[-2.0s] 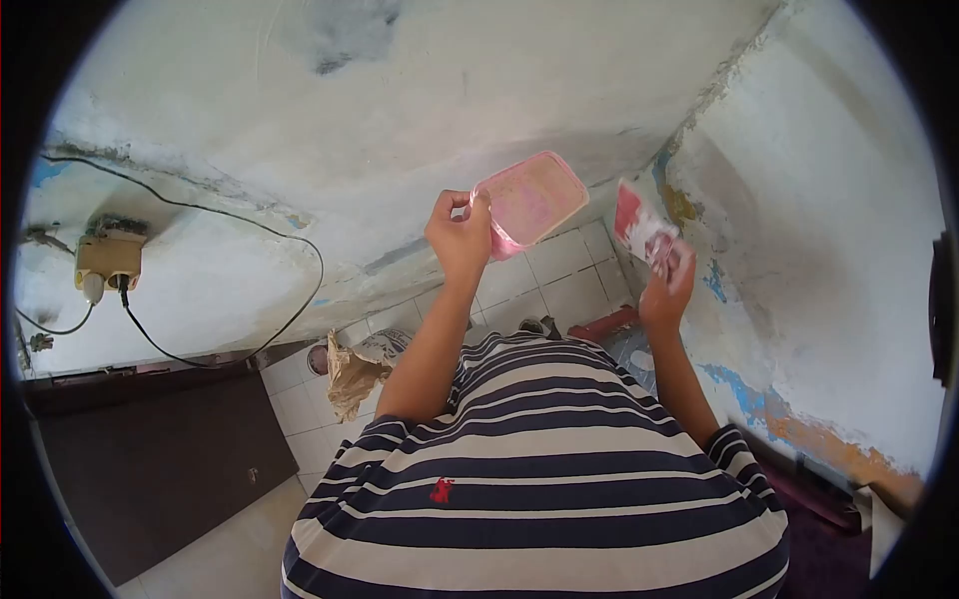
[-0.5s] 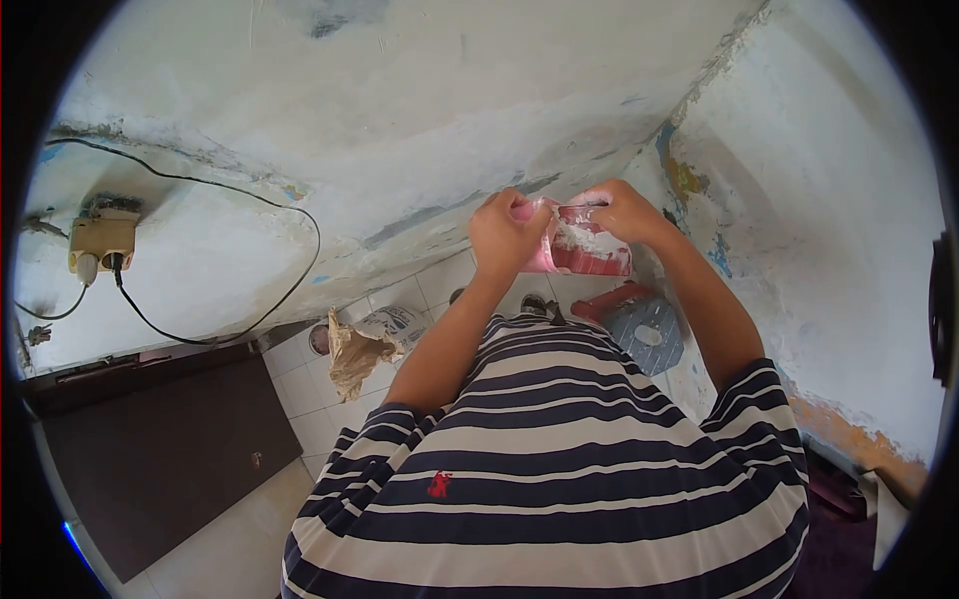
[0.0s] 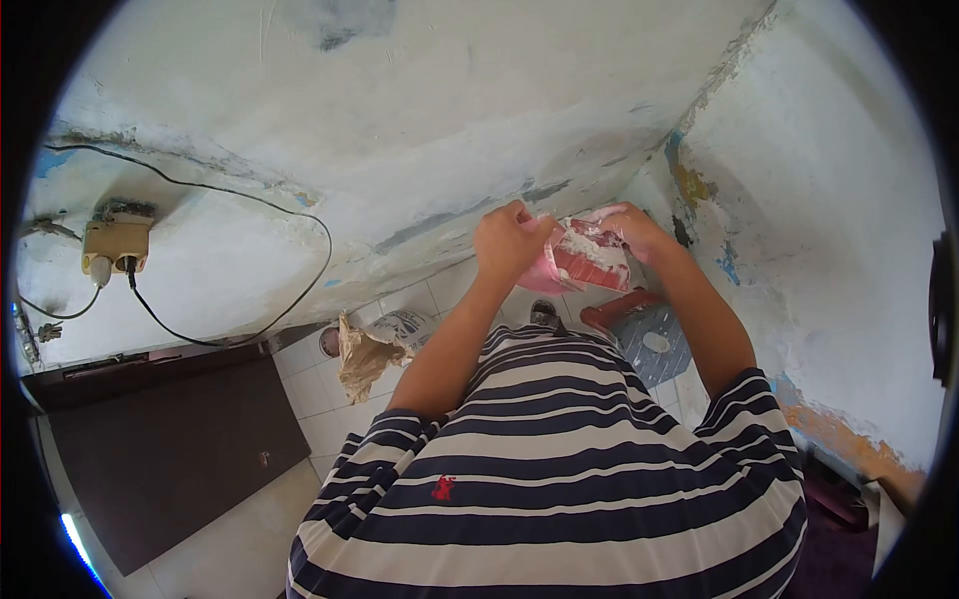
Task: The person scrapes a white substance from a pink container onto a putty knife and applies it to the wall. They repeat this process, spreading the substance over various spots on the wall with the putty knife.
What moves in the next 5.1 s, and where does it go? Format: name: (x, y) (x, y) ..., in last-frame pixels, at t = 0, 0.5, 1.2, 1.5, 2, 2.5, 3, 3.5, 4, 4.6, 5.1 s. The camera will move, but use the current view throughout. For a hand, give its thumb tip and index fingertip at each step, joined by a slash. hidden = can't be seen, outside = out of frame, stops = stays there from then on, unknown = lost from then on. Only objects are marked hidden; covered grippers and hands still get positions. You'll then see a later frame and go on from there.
pink plastic container: (548, 262) (525, 255) (436, 301) (400, 308) (405, 309) (387, 317) stops
red putty knife: (590, 252) (589, 223) (401, 57) (346, 64) (358, 74) (380, 16) outside outside (375, 18) (348, 11) (399, 26)
left hand: (549, 223)/(526, 227) (500, 225)/(483, 234) (407, 276)/(397, 284) (368, 288)/(363, 296) (375, 286)/(369, 293) (358, 299)/(354, 307) stops
right hand: (597, 231)/(578, 226) (615, 220)/(598, 202) (402, 110)/(408, 37) (333, 117)/(325, 69) (352, 129)/(353, 78) (381, 68)/(376, 9) (346, 49)/outside (383, 23)/outside (367, 69)/(368, 7) (347, 70)/(336, 16) (392, 63)/(405, 1)

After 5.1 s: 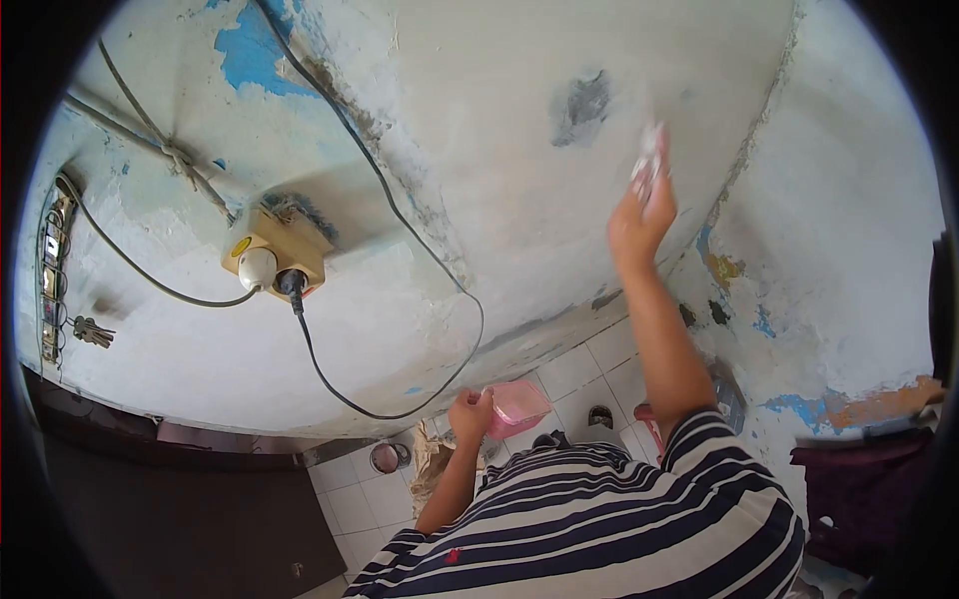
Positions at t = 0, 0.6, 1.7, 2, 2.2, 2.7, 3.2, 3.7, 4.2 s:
red putty knife: (647, 147) (634, 159) (624, 150) (508, 189) (610, 166) (535, 188) (544, 196) (524, 192) (527, 191)
right hand: (635, 170)/(657, 133) (618, 192)/(641, 148) (612, 179)/(633, 135) (491, 235)/(489, 195) (604, 193)/(620, 149) (539, 241)/(538, 199) (544, 243)/(543, 205) (508, 240)/(503, 203) (506, 226)/(501, 198)

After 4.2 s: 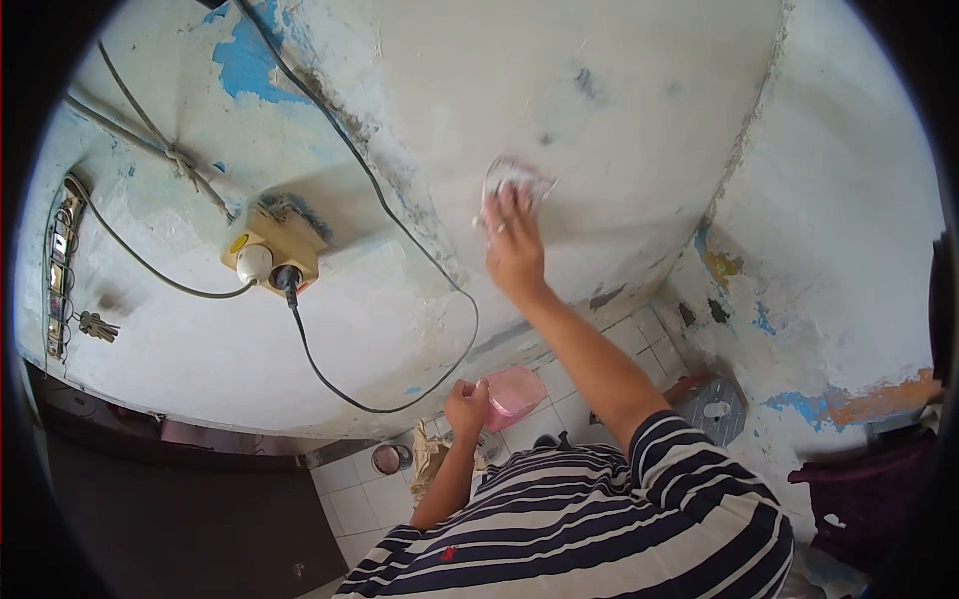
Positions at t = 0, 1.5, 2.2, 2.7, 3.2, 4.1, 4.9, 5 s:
red putty knife: (514, 189) (586, 184) (622, 119) (538, 238) (523, 167) (568, 196) (617, 156) (637, 106)
right hand: (495, 223)/(488, 196) (583, 210)/(589, 171) (611, 161)/(624, 121) (551, 275)/(545, 253) (503, 208)/(496, 178) (566, 227)/(570, 193) (612, 186)/(619, 151) (627, 136)/(633, 103)

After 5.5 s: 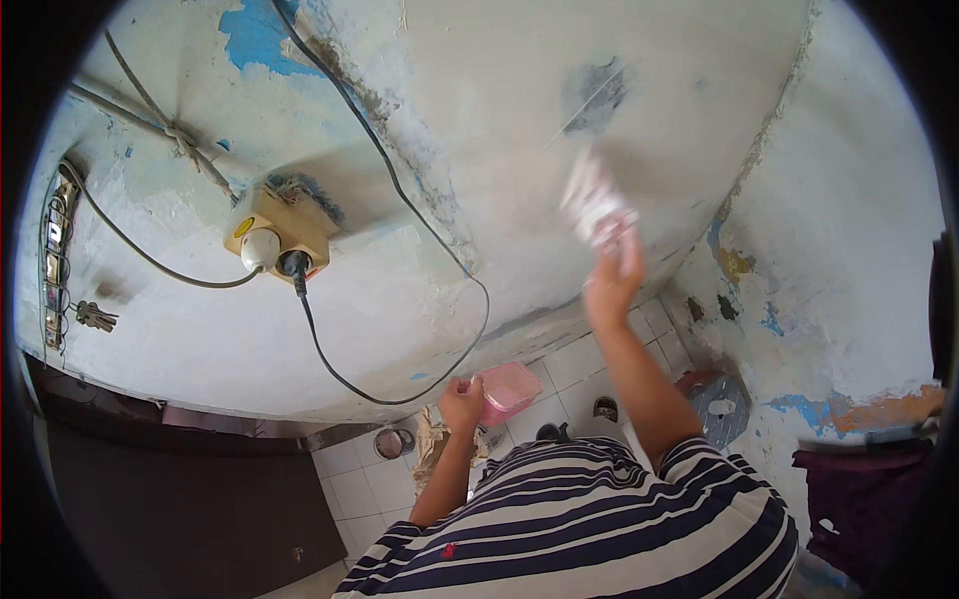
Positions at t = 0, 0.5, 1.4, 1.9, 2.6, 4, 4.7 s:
red putty knife: (595, 199) (538, 171) (582, 217) (560, 216) (562, 180) (561, 156) (565, 180)
right hand: (604, 241)/(608, 213) (519, 215)/(512, 187) (588, 256)/(589, 221) (555, 253)/(550, 225) (549, 219)/(544, 192) (538, 198)/(549, 165) (546, 215)/(544, 192)

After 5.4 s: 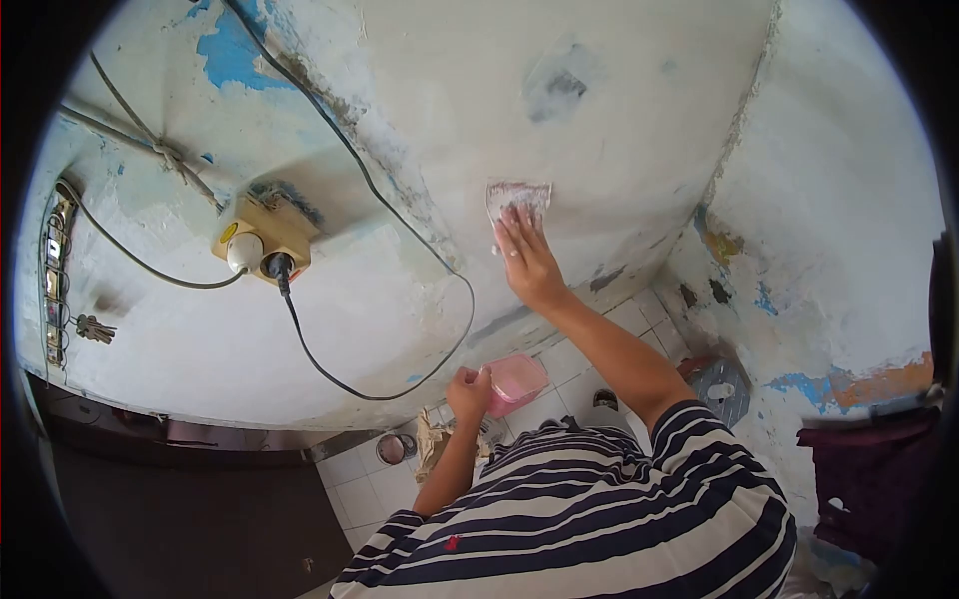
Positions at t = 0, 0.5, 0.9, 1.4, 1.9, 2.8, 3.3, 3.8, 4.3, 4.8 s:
pink plastic container: (515, 383) (518, 389) (520, 390) (523, 386) (551, 351) (680, 270) (690, 256) (701, 248) (697, 264) (664, 289)
red putty knife: (518, 207) (549, 107) (560, 180) (514, 195) (629, 262) (691, 281) (753, 266) (728, 260) (724, 279) (712, 258)
left hand: (486, 370)/(478, 379) (485, 376)/(477, 385) (489, 377)/(479, 386) (493, 373)/(484, 382) (518, 342)/(510, 349) (643, 247)/(636, 262) (664, 245)/(654, 251) (692, 248)/(682, 236) (692, 251)/(680, 248) (641, 270)/(629, 277)
right hand: (509, 245)/(500, 221) (531, 147)/(524, 121) (563, 227)/(565, 188) (503, 230)/(493, 208) (658, 266)/(656, 249) (706, 307)/(695, 285) (756, 288)/(751, 267) (735, 259)/(724, 251) (725, 260)/(714, 260) (729, 251)/(712, 243)

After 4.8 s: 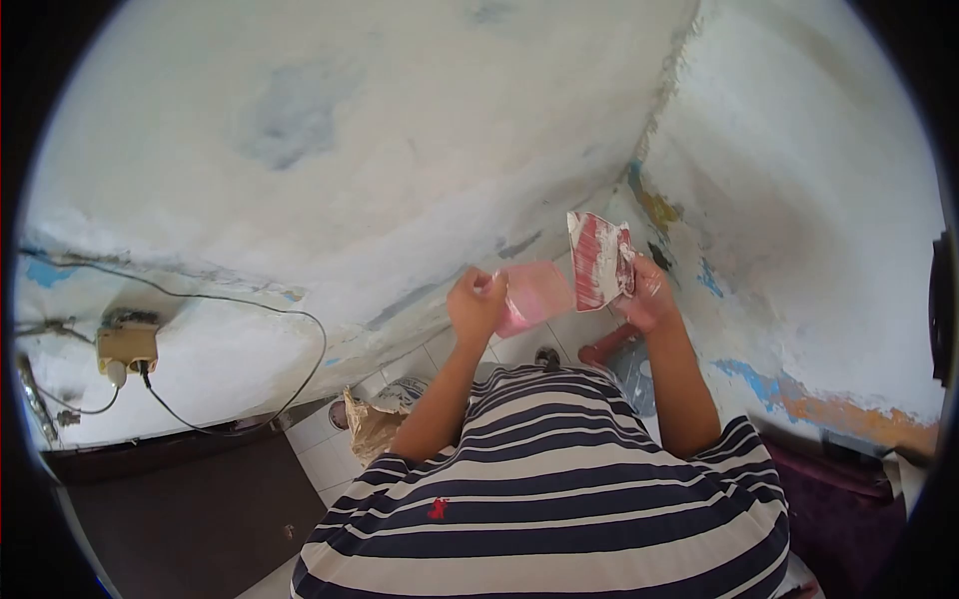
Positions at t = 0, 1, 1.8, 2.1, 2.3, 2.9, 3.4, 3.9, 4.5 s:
pink plastic container: (533, 297) (413, 361) (407, 366) (409, 357) stops
red putty knife: (599, 261) (316, 236) (295, 116) (323, 245) (304, 101) (341, 79) (335, 199) (321, 270) (350, 242)
left hand: (502, 275)/(489, 283) (388, 342)/(380, 350) (384, 348)/(376, 354) (383, 339)/(376, 347) stops
right hand: (625, 253)/(603, 240) (324, 277)/(302, 251) (314, 173)/(300, 130) (334, 286)/(318, 258) (321, 161)/(301, 106) (352, 138)/(333, 83) (340, 246)/(326, 207) (337, 306)/(315, 289) (355, 274)/(335, 256)

